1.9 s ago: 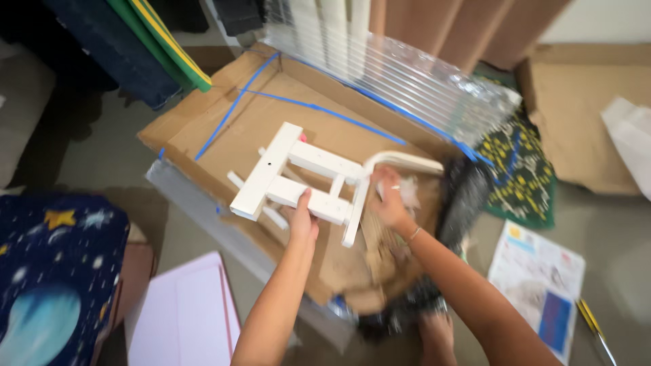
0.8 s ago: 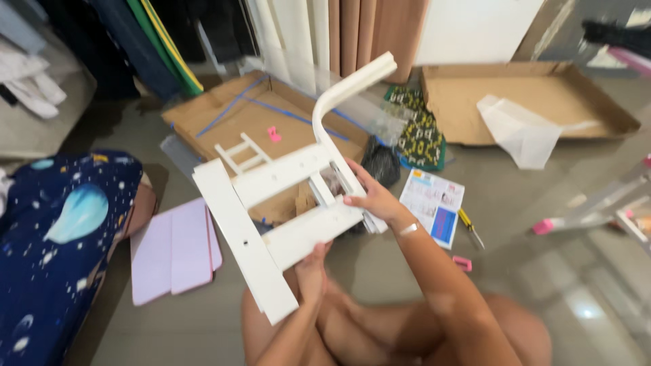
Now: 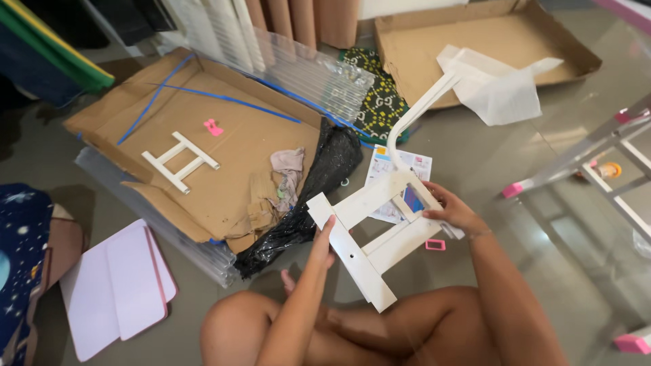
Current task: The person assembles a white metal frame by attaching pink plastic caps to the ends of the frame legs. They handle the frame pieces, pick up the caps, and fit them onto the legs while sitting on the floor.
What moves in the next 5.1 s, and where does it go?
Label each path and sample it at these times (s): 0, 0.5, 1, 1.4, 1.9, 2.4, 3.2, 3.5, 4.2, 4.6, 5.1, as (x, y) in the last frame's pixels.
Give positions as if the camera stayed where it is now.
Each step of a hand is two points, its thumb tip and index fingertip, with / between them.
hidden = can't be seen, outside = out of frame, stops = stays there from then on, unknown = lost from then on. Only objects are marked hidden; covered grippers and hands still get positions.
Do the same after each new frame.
white metal base frame with two legs: (368, 232) (342, 232) (338, 231) (380, 234) (391, 232) (382, 225) (382, 235) (379, 239) (399, 241) (399, 239) (408, 240)
pair of curved white metal frames: (399, 150) (371, 163) (363, 164) (403, 171) (408, 177) (405, 168) (408, 181) (401, 182) (410, 188) (411, 187) (414, 183)
printed instruction sheet: (401, 181) (401, 181) (446, 183) (490, 192) stops
left hand: (331, 220)/(332, 216) (311, 218)/(310, 215) (307, 222)/(306, 217) (350, 221)/(342, 216) (362, 220)/(353, 216) (352, 220)/(349, 215) (351, 220)/(355, 221) (349, 226)/(343, 225) (381, 239)/(351, 244) (384, 242)/(356, 242) (404, 230)/(386, 204)
right hand: (424, 216)/(423, 184) (389, 191)/(382, 194) (418, 220)/(409, 199) (443, 212)/(442, 192) (450, 245)/(454, 222) (444, 233)/(457, 202) (443, 236)/(449, 219) (450, 236)/(451, 228) (429, 236)/(436, 237) (428, 233)/(428, 240) (440, 204)/(448, 202)

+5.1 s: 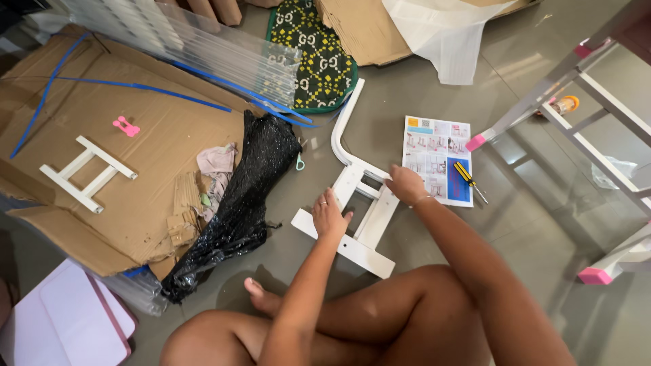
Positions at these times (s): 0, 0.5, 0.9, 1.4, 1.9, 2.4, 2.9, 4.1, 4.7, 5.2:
white metal base frame with two legs: (354, 226) (348, 230) (348, 229) (344, 234) (339, 232) (328, 227) (325, 226) (292, 219) (291, 219) (279, 224)
white metal base frame with two legs: hidden hidden hidden hidden hidden (334, 229) (333, 223) (360, 201) (355, 209) (363, 212)
pair of curved white metal frames: (356, 161) (357, 157) (364, 130) (373, 121) (377, 130) stops
left hand: (350, 216)/(327, 190) (328, 222)/(320, 209) (323, 229)/(316, 218) (322, 231)/(314, 218) (328, 227)/(311, 214) (313, 223)/(292, 205) (317, 220)/(299, 199) (304, 203)/(286, 184) (299, 240)/(275, 221) (296, 244)/(272, 224)
right hand: (385, 180)/(394, 176) (374, 158)/(370, 158) (372, 123)/(371, 124) (388, 115)/(386, 113) (370, 210)/(384, 200) (372, 215)/(371, 201) (357, 252)/(345, 230) (363, 233)/(371, 206) (363, 224)/(363, 196) (375, 225)/(378, 210)

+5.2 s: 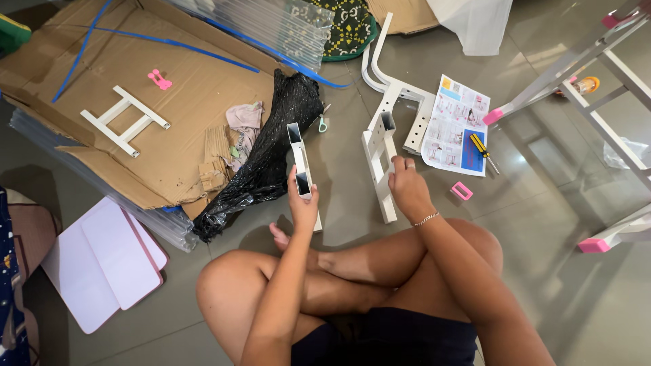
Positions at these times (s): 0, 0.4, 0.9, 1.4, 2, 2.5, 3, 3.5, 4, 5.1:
white metal base frame with two legs: (301, 168) (302, 167) (303, 167) (304, 167) (307, 173) (305, 171) (305, 172) (307, 171) (320, 175) (328, 173)
white metal base frame with two legs: (381, 163) (382, 162) (382, 164) (382, 162) (383, 164) (381, 163) (379, 159) (379, 159) (360, 168) (359, 167)
left hand: (315, 188)/(295, 166) (320, 189)/(293, 168) (325, 189)/(290, 169) (310, 189)/(294, 164) (316, 195)/(304, 174) (314, 193)/(304, 175) (316, 194)/(305, 177) (321, 193)/(301, 174) (329, 193)/(316, 182) (339, 194)/(325, 179)
right hand: (391, 175)/(396, 161) (385, 180)/(397, 153) (384, 180)/(398, 151) (389, 176)/(393, 157) (393, 173)/(398, 158) (389, 173)/(397, 158) (387, 169)/(396, 154) (383, 174)/(396, 151) (368, 179)/(372, 165) (371, 177)/(377, 164)

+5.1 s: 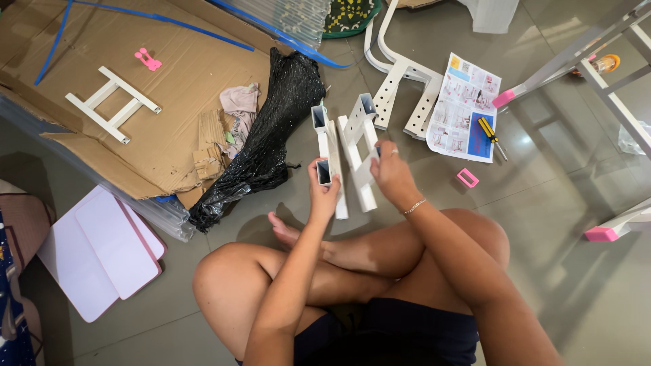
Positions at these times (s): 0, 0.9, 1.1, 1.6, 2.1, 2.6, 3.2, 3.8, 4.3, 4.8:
white metal base frame with two legs: (328, 155) (297, 149) stops
white metal base frame with two legs: (360, 148) (383, 142) (382, 141) (385, 134) stops
pink rectangular plastic cap: (467, 178) (467, 178) (467, 178) (467, 178) hidden hidden hidden (353, 192) (348, 199) (341, 193)
left hand: (338, 177)/(324, 161) (318, 170)/(293, 152) (319, 169)/(292, 151) (335, 177)/(306, 161) (416, 210)/(420, 189) (429, 197)/(438, 187) (435, 198)/(434, 171) (349, 195)/(344, 182) (339, 201)/(331, 186) (331, 191)/(333, 185)
right hand: (372, 159)/(379, 145) (384, 161)/(398, 131) (383, 161)/(399, 129) (378, 162)/(402, 123) (445, 150)/(463, 124) (440, 180)/(439, 174) (446, 156)/(444, 150) (356, 187)/(352, 172) (347, 194)/(343, 196) (344, 210)/(338, 177)

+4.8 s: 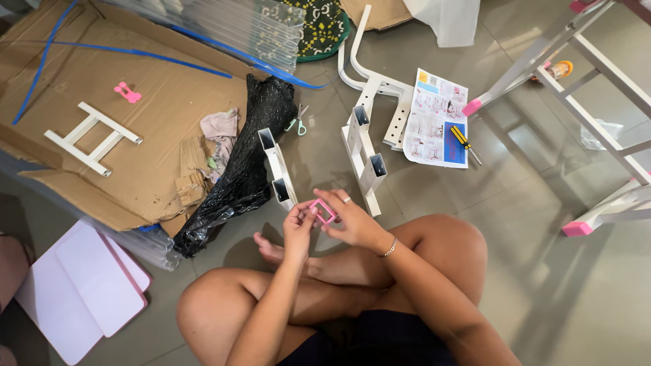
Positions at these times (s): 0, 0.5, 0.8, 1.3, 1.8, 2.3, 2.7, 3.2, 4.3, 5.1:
pink rectangular plastic cap: (322, 210) (323, 212) (324, 212) (287, 181) (281, 188) (279, 190) stops
left hand: (314, 209)/(316, 203) (316, 213)/(320, 206) (314, 214)/(309, 201) (294, 206)/(270, 169) (292, 203)/(275, 169) (288, 209)/(276, 172) (286, 208)/(272, 173) (285, 202)/(276, 176) (278, 200)/(275, 182) (404, 195)/(405, 166)
right hand: (327, 227)/(318, 195) (325, 230)/(315, 200) (325, 229)/(316, 198) (289, 197)/(281, 168) (288, 203)/(274, 175) (292, 203)/(277, 174) (289, 205)/(275, 176) (289, 203)/(278, 179) (282, 205)/(279, 176) (404, 188)/(417, 146)

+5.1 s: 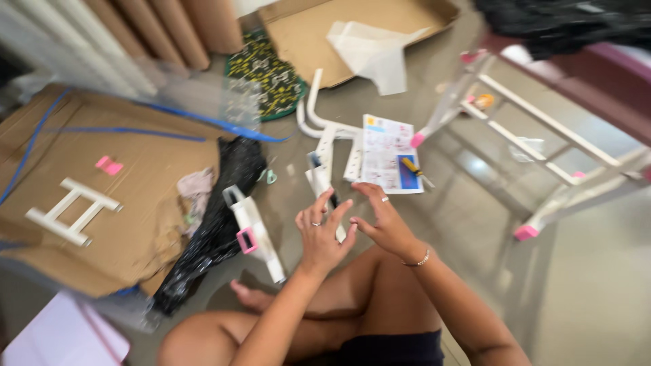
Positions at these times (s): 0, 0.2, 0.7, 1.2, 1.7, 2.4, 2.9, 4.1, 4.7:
pink rectangular plastic cap: hidden hidden outside outside outside outside (283, 184) (235, 202) (235, 205)
black plastic sheet holding screws and caps: (565, 22) (565, 22) (565, 22) outside outside outside outside hidden hidden
left hand: (354, 226)/(348, 201) (406, 205)/(411, 180) (492, 89)/(503, 61) (495, 48)/outside (483, 50)/(502, 4) (418, 108)/(423, 66) (283, 183)/(284, 171) (235, 197)/(239, 193) (236, 203)/(236, 194)
right hand: (353, 220)/(356, 184) (439, 170)/(461, 134) (539, 61)/(574, 2) (589, 32)/(585, 30) outside (450, 22)/outside (283, 200)/(278, 171) (238, 214)/(233, 191) (241, 216)/(235, 194)

